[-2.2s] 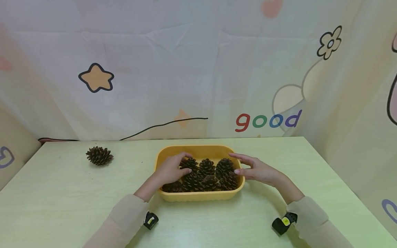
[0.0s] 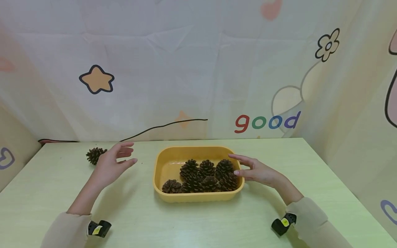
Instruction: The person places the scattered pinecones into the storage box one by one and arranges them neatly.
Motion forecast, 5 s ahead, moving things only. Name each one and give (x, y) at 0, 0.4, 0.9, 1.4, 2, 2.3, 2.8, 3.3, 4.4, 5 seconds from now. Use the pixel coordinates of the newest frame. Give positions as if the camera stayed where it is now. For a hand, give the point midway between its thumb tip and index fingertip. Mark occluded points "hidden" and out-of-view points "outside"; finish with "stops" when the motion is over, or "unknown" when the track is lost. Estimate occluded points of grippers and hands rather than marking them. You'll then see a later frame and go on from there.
large brown pinecone: (97, 156) (97, 156) (97, 156) (97, 156) (97, 156) (100, 157) (101, 157) (102, 154) (124, 157) (147, 156)
left hand: (142, 150) (126, 149) (111, 148) (106, 144) (106, 145) (109, 146) (113, 148) (115, 146) (135, 149) (156, 150)

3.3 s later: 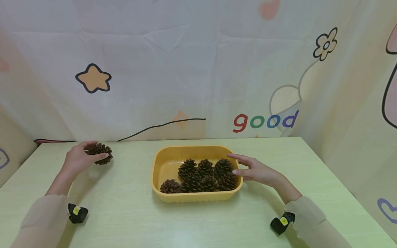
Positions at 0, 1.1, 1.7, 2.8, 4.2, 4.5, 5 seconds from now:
large brown pinecone: (99, 154) (122, 157) (145, 156) (164, 163) (168, 168) stops
left hand: (112, 146) (133, 149) (154, 150) (173, 157) (177, 162) (177, 161) (175, 159)

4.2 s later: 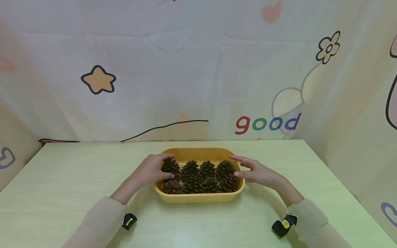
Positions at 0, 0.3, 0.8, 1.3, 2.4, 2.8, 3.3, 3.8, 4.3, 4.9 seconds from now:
left hand: (179, 163) (180, 162) (178, 160) (166, 160) (139, 163) (142, 164) (141, 164) (141, 164) (148, 162) (201, 170)
right hand: (231, 162) (231, 162) (231, 162) (238, 160) (253, 163) stops

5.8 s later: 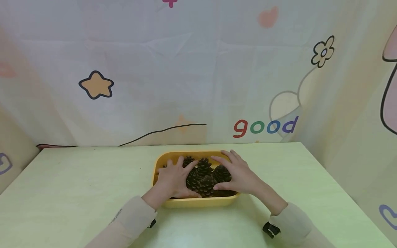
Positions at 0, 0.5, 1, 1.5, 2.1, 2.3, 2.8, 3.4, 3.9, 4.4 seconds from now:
dark brown pinecone: (189, 163) (188, 163) (188, 163) (190, 163) (183, 140) (149, 135) (117, 168) (119, 166) (119, 166) (118, 171)
spiky brown pinecone: (193, 181) (193, 182) (192, 182) (193, 181) (185, 159) (152, 152) (115, 184) (129, 180) (138, 179) (138, 179)
left hand: (201, 174) (199, 175) (199, 175) (198, 177) (191, 155) (161, 151) (129, 182) (140, 175) (130, 165) (132, 163)

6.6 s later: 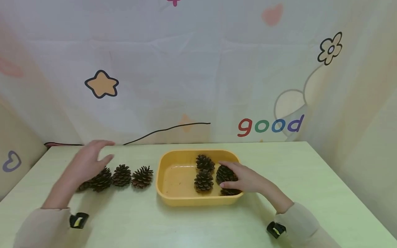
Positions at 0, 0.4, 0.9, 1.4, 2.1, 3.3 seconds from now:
pair of small pinecones: (204, 174) (206, 173) (206, 177) (131, 144) hidden (108, 164)
pair of dark pinecones: (227, 179) (227, 179) (227, 179) (227, 179) (228, 178) (218, 179)
left hand: (125, 150) (212, 171) (211, 179) (146, 143) unknown

